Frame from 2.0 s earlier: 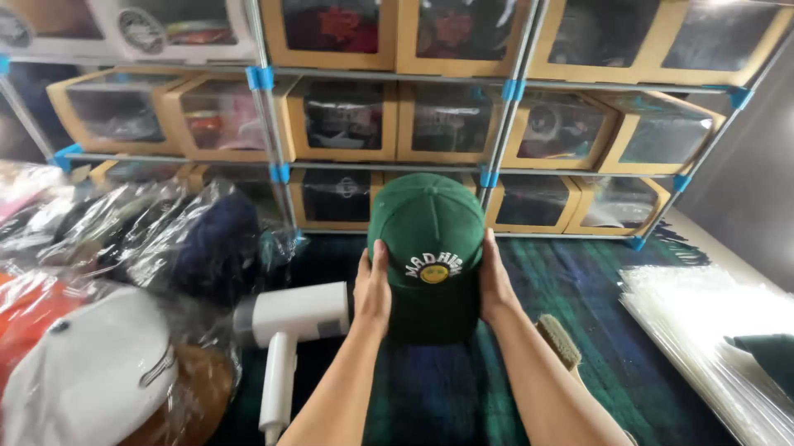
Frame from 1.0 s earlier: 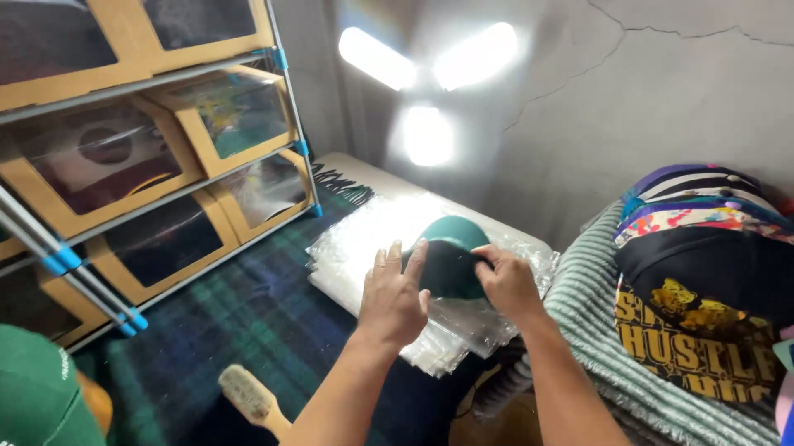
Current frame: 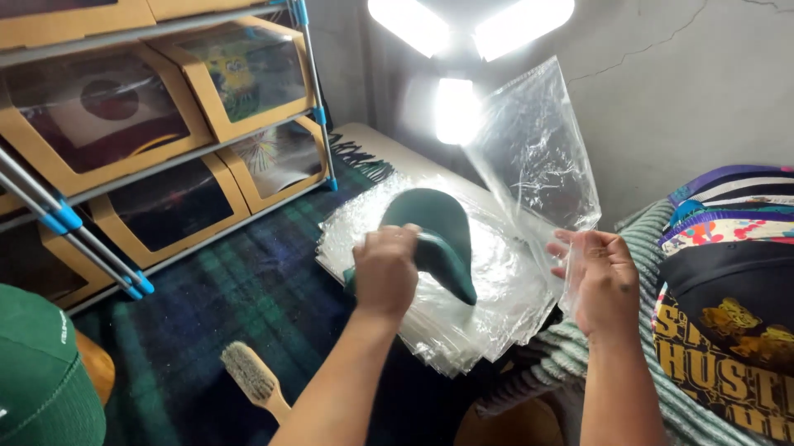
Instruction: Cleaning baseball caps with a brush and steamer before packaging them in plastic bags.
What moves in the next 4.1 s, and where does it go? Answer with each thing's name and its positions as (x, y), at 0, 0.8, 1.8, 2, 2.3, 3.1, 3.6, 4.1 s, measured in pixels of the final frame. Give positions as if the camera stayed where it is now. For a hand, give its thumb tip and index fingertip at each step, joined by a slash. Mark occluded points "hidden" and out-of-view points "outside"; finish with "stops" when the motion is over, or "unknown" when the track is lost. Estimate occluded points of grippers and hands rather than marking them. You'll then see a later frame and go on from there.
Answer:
plain dark green cap: (428, 242) (423, 303) stops
clear plastic bag: (536, 173) outside outside outside outside outside outside outside
left hand: (408, 243)/(415, 234) outside outside unknown
right hand: (592, 233)/(579, 238) outside outside outside outside outside outside outside/(289, 445)

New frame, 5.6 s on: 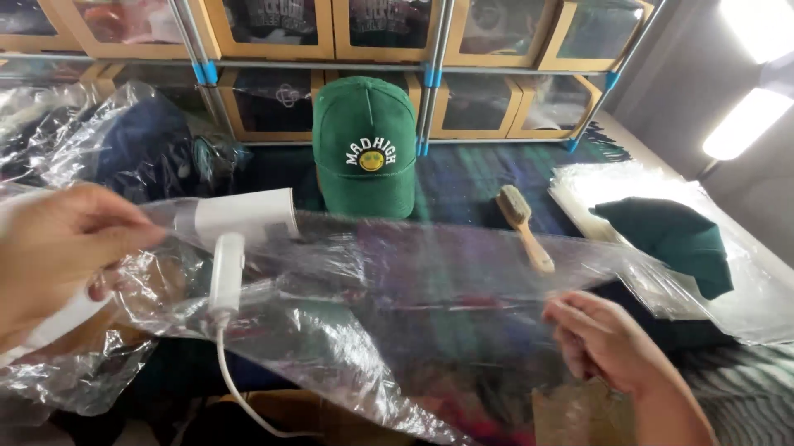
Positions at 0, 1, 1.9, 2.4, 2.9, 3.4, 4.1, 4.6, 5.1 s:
clear plastic bag: (385, 310) (379, 299) (356, 326) (358, 315) (360, 320) (359, 315) (368, 313) (374, 312) (383, 309)
left hand: (155, 235)/(154, 231) (263, 337)/(224, 279) (438, 282)/(425, 259) (445, 276)/(432, 252) (448, 278)/(434, 252) (446, 273)/(434, 251) (477, 294)/(458, 264) stops
right hand: (552, 304)/(548, 323) (455, 314)/(454, 273) (455, 288)/(454, 269) (484, 226)/(487, 220) (473, 222)/(474, 203) (488, 216)/(489, 212) (478, 226)/(482, 228) (466, 250)/(491, 257) (516, 238)/(518, 256)

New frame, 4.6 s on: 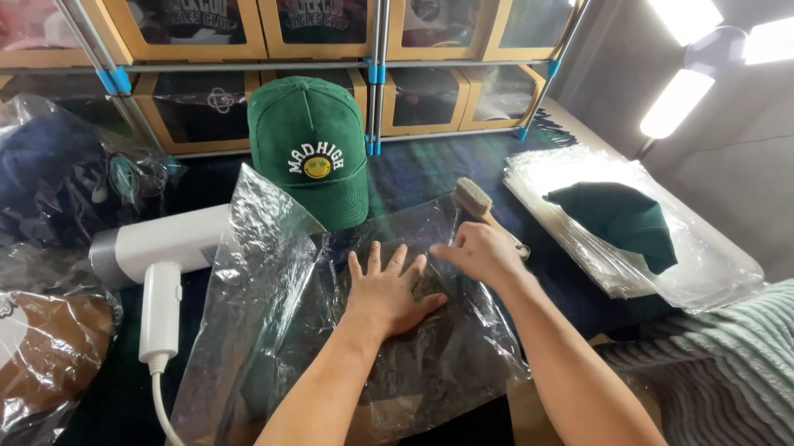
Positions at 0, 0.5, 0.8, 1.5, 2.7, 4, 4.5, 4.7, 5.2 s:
green MADHIGH baseball cap: (309, 151) (309, 151) (309, 151) (309, 151) (309, 151) (314, 154) (300, 108) (350, 226) (374, 292)
clear plastic bag: (341, 322) (348, 323) (353, 325) (355, 325) (371, 330) (254, 342) stops
left hand: (448, 296)/(421, 259) (448, 295)/(420, 260) (448, 293)/(420, 259) (466, 325)/(433, 283) (462, 329)/(426, 280) (272, 241)/(285, 238) (248, 222)/(264, 223) (236, 236)/(236, 213) (309, 253)/(313, 226)
right hand: (431, 249)/(457, 253) (480, 232)/(483, 249) (465, 269)/(473, 273) (475, 305)/(490, 309) (558, 307)/(549, 331) (364, 119)/(355, 148) (357, 70)/(346, 105) (413, 164)/(390, 196) (425, 249)/(437, 211)

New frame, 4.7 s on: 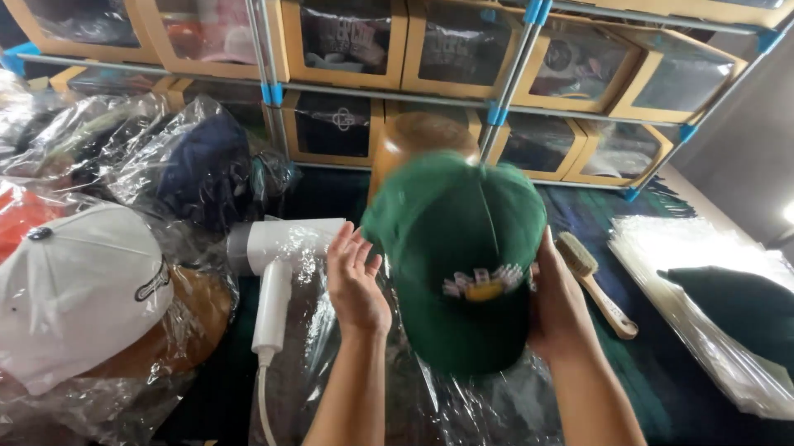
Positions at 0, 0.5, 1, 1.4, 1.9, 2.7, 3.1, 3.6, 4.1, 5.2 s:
green MADHIGH baseball cap: (462, 263) (464, 331) (462, 335) (464, 341) (472, 364) (470, 363) (466, 382) (466, 382) (486, 376) (472, 352)
left hand: (348, 248)/(348, 225) (406, 276)/(410, 250) (419, 304)/(425, 263) (416, 306)/(426, 265) (415, 291)/(423, 288) (404, 260)/(417, 269) (426, 277)/(427, 282) (432, 266)/(437, 270) (441, 290)/(442, 259) (410, 264)/(403, 247)
right hand: (537, 213)/(500, 238) (524, 298)/(538, 260) (519, 304)/(495, 274) (513, 311)/(517, 296) (533, 301)/(530, 284) (532, 313)/(537, 300) (530, 366)/(491, 352) (508, 359)/(477, 343) (520, 290)/(490, 258) (532, 282)/(499, 258)

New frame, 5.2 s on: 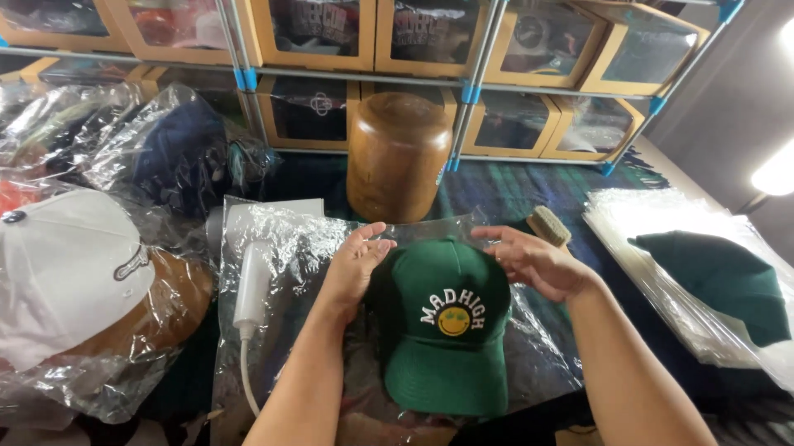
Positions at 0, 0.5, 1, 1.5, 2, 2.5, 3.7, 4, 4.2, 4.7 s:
green MADHIGH baseball cap: (447, 322) (586, 258) (640, 272) (627, 279) (628, 275) (618, 273) (500, 309) (472, 317) (461, 305) (449, 273)
clear plastic bag: (385, 320) (407, 311) (425, 289) (425, 298) (437, 296) (439, 297) (425, 326) (399, 316) (400, 307) (457, 289)
left hand: (387, 242)/(381, 227) (427, 290)/(444, 269) (455, 311)/(462, 312) (512, 303)/(509, 308) (508, 301)/(522, 305) (514, 285)/(526, 291) (597, 337)/(615, 324) (648, 349)/(655, 346) (611, 335)/(626, 320) (660, 359)/(679, 330)
right hand: (501, 252)/(472, 233) (644, 238)/(632, 217) (676, 262)/(663, 236) (647, 260)/(633, 239) (650, 262)/(636, 234) (661, 256)/(639, 226) (567, 324)/(562, 317) (534, 305)/(524, 301) (516, 287)/(503, 286) (494, 280)/(475, 285)

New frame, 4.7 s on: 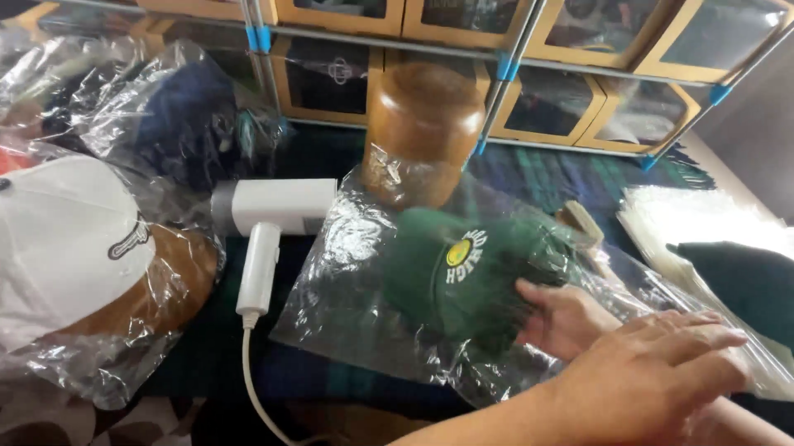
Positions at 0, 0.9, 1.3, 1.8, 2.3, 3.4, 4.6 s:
green MADHIGH baseball cap: (471, 273) (429, 298) (402, 301) (402, 323) (395, 322) (444, 323) (475, 327)
clear plastic bag: (484, 297) (485, 325) (491, 337) (490, 353) (476, 327) (506, 318) (543, 311)
left hand: (710, 401)/(739, 372) (390, 287)/(400, 272) (296, 357)/(288, 309) (389, 227)/(394, 207) (334, 225)/(335, 231) (526, 233)/(515, 237) (573, 198)/(592, 199)
right hand: (521, 285)/(499, 288) (574, 341)/(547, 326) (666, 431)/(690, 386) (754, 433)/(734, 417) (693, 436)/(702, 411) (690, 409)/(707, 398) (704, 420)/(705, 411)

